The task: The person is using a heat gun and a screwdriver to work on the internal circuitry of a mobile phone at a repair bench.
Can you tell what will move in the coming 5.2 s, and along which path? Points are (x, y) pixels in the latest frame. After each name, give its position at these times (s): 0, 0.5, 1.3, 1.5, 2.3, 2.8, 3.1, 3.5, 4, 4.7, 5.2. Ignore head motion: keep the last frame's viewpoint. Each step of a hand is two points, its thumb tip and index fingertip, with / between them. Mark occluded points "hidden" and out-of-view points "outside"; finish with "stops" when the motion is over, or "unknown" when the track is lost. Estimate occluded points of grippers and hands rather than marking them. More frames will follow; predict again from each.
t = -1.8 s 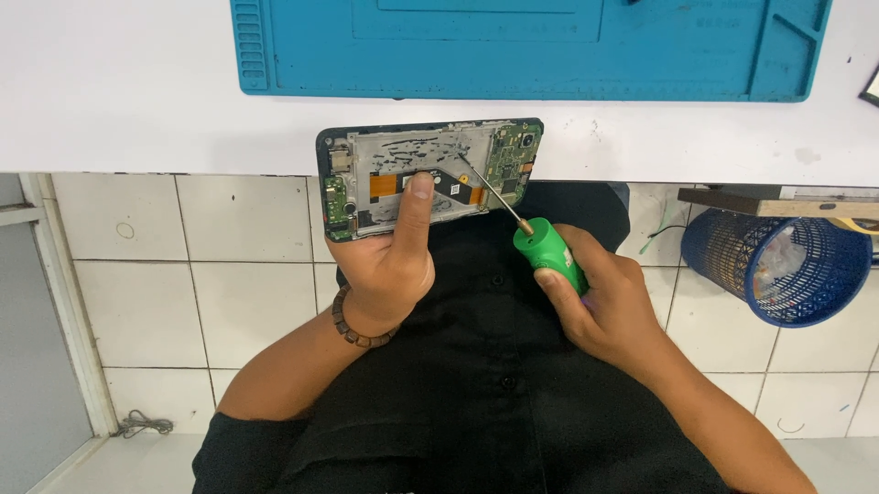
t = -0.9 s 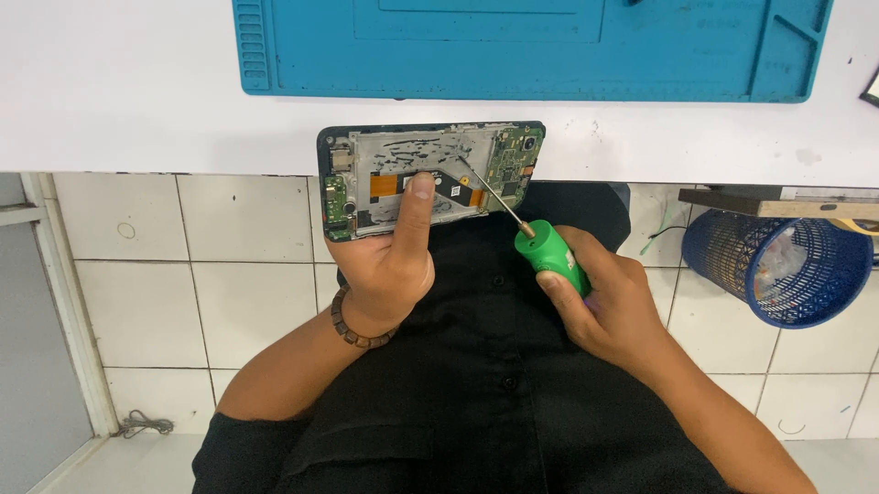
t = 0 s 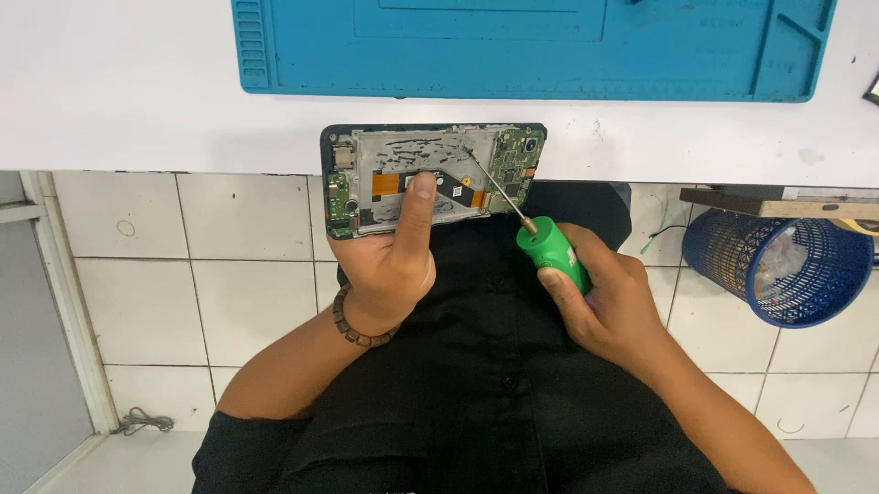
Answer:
left hand: (429, 187)/(392, 158) (424, 184)/(391, 156) (429, 184)/(390, 151) (432, 188)/(395, 154) (436, 187)/(400, 146) (434, 187)/(399, 147) (434, 186)/(398, 147) (438, 188)/(409, 143) (442, 191)/(418, 151) (443, 193)/(425, 157) (446, 188)/(428, 163)

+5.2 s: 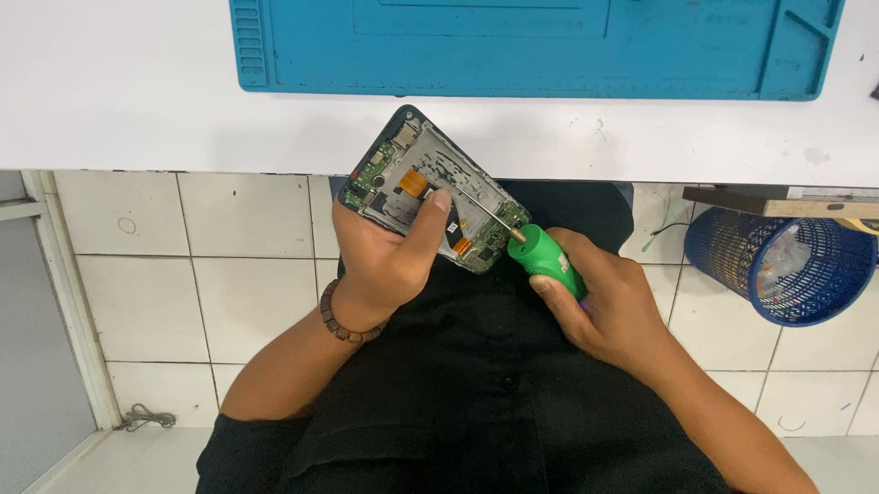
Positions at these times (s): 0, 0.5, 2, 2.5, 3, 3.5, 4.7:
left hand: (447, 188)/(429, 162) (449, 188)/(433, 166) (456, 188)/(442, 181) (459, 187)/(446, 184) (454, 187)/(441, 179) (452, 195)/(441, 182) (436, 186)/(406, 160)

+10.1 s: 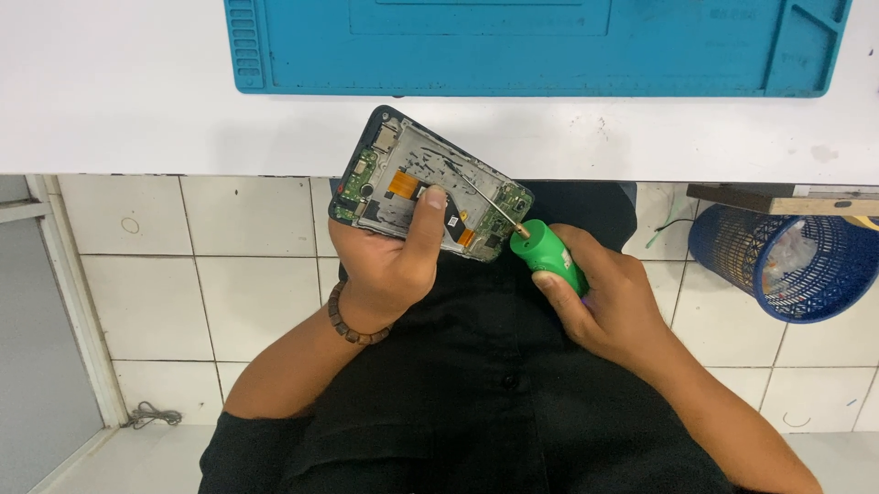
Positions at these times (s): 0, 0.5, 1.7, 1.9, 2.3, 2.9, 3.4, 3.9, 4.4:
left hand: (435, 192)/(409, 162) (432, 191)/(404, 161) (439, 191)/(414, 164) (441, 191)/(410, 164) (438, 194)/(414, 163) (440, 194)/(421, 171) (441, 194)/(422, 173) (445, 194)/(430, 171) (445, 192)/(429, 174)

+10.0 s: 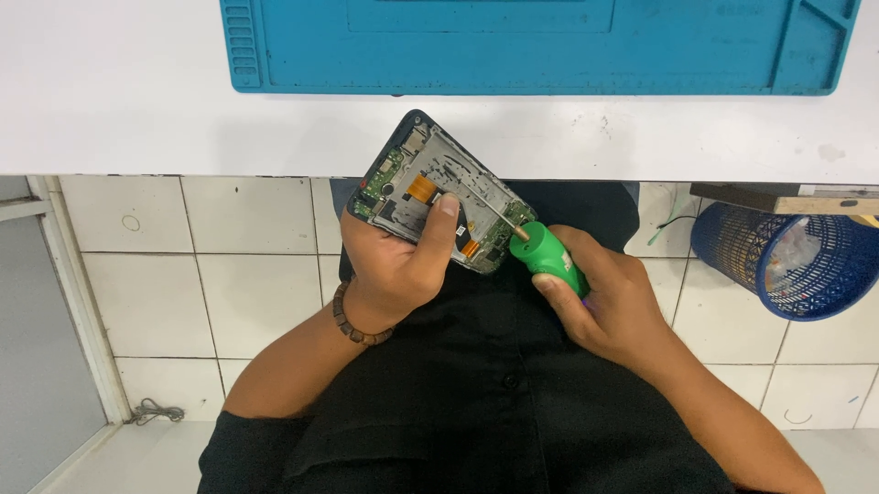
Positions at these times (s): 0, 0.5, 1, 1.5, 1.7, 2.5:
right hand: (545, 276)/(540, 233) (544, 276)/(539, 232) (545, 274)/(538, 230) (548, 273)/(545, 230) (550, 271)/(551, 227) (553, 265)/(564, 221)

